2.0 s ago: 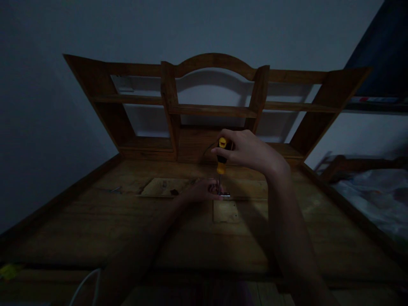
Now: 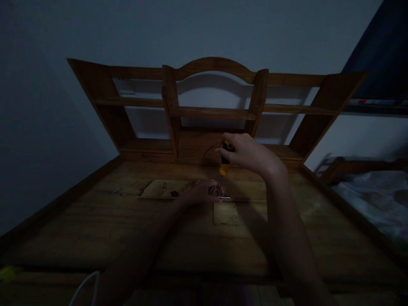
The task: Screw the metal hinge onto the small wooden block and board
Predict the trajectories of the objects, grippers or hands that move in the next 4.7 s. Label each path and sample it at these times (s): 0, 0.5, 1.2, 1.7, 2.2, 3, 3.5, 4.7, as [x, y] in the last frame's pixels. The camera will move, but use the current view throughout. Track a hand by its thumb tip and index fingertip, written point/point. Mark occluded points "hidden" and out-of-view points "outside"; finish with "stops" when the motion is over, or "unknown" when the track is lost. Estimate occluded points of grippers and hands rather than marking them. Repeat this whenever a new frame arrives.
right hand: [219, 151]/[222, 148] [221, 151]/[217, 143] [220, 152]/[221, 146] [215, 151]/[224, 148] [214, 148]/[226, 145] [215, 149]/[224, 143] [221, 153]/[214, 142] [221, 151]/[216, 142]

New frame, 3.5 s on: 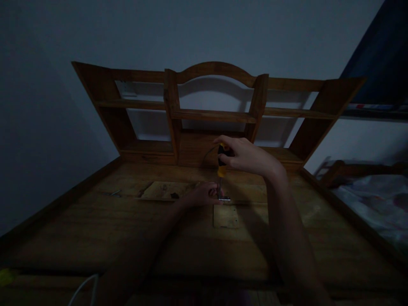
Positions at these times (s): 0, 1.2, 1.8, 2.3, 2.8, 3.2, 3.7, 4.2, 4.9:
left hand: [223, 204]/[223, 196] [223, 205]/[222, 196] [223, 205]/[221, 196] [218, 209]/[218, 190] [216, 205]/[218, 185] [216, 206]/[217, 185] [222, 201]/[221, 192] [221, 198]/[217, 195] [222, 198]/[219, 196]
right hand: [222, 156]/[214, 145] [222, 154]/[217, 145] [222, 155]/[217, 148] [215, 151]/[223, 148] [216, 152]/[220, 149] [216, 152]/[219, 149] [218, 152]/[219, 149] [219, 153]/[216, 146] [216, 155]/[219, 144]

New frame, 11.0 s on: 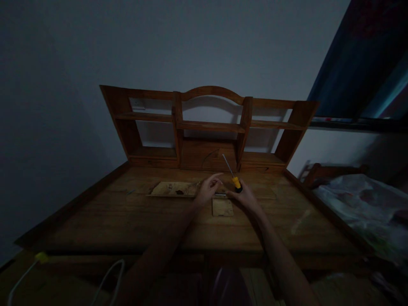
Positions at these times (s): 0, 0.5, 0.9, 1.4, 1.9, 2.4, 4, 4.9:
yellow and black screwdriver: [235, 178] [229, 182] [229, 183] [228, 184] [227, 184] [228, 184] [272, 148] [242, 166]
small metal screw: [221, 183] hidden hidden hidden hidden hidden hidden [225, 192]
left hand: [221, 183]/[222, 176] [223, 188]/[223, 185] [225, 189]/[226, 186] [223, 187]/[224, 186] [225, 190]/[226, 187] [224, 190]/[226, 187] [227, 192]/[226, 188] [227, 193]/[225, 192]
right hand: [229, 191]/[235, 186] [226, 196]/[231, 188] [227, 196]/[231, 188] [226, 197]/[231, 189] [226, 196]/[231, 189] [226, 196]/[231, 189] [274, 148]/[285, 145] [241, 164]/[249, 156]

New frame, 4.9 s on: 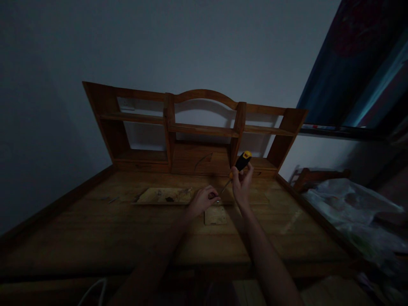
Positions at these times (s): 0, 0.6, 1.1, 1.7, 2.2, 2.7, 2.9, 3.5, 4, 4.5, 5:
yellow and black screwdriver: [235, 171] [232, 171] [227, 169] [223, 170] stops
left hand: [220, 198]/[218, 197] [220, 198]/[218, 197] [220, 197]/[218, 198] [221, 197]/[219, 196] [234, 157]/[230, 151] [228, 158]/[229, 155] [232, 159]/[227, 155] [232, 161]/[225, 158] [235, 162]/[229, 156] [234, 158]/[231, 159] [228, 158]/[228, 155]
right hand: [235, 169]/[243, 161] [230, 170]/[238, 161] [224, 172]/[233, 159] [217, 175]/[223, 166] [217, 176]/[222, 170] [230, 173]/[220, 175] [227, 174]/[221, 177] [220, 183]/[221, 185] stops

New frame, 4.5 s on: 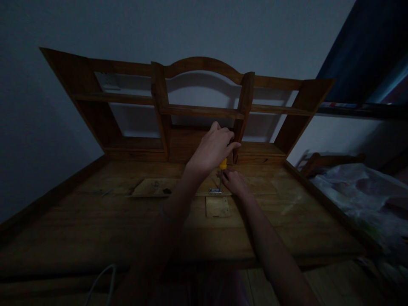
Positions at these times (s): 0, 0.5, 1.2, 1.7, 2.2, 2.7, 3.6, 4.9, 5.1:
left hand: [239, 145]/[236, 145] [233, 145]/[233, 140] [234, 145]/[231, 139] [232, 145]/[235, 140] [234, 144]/[229, 139] [227, 144]/[235, 139] [241, 141]/[235, 140] [228, 143]/[237, 139] [225, 143]/[237, 140]

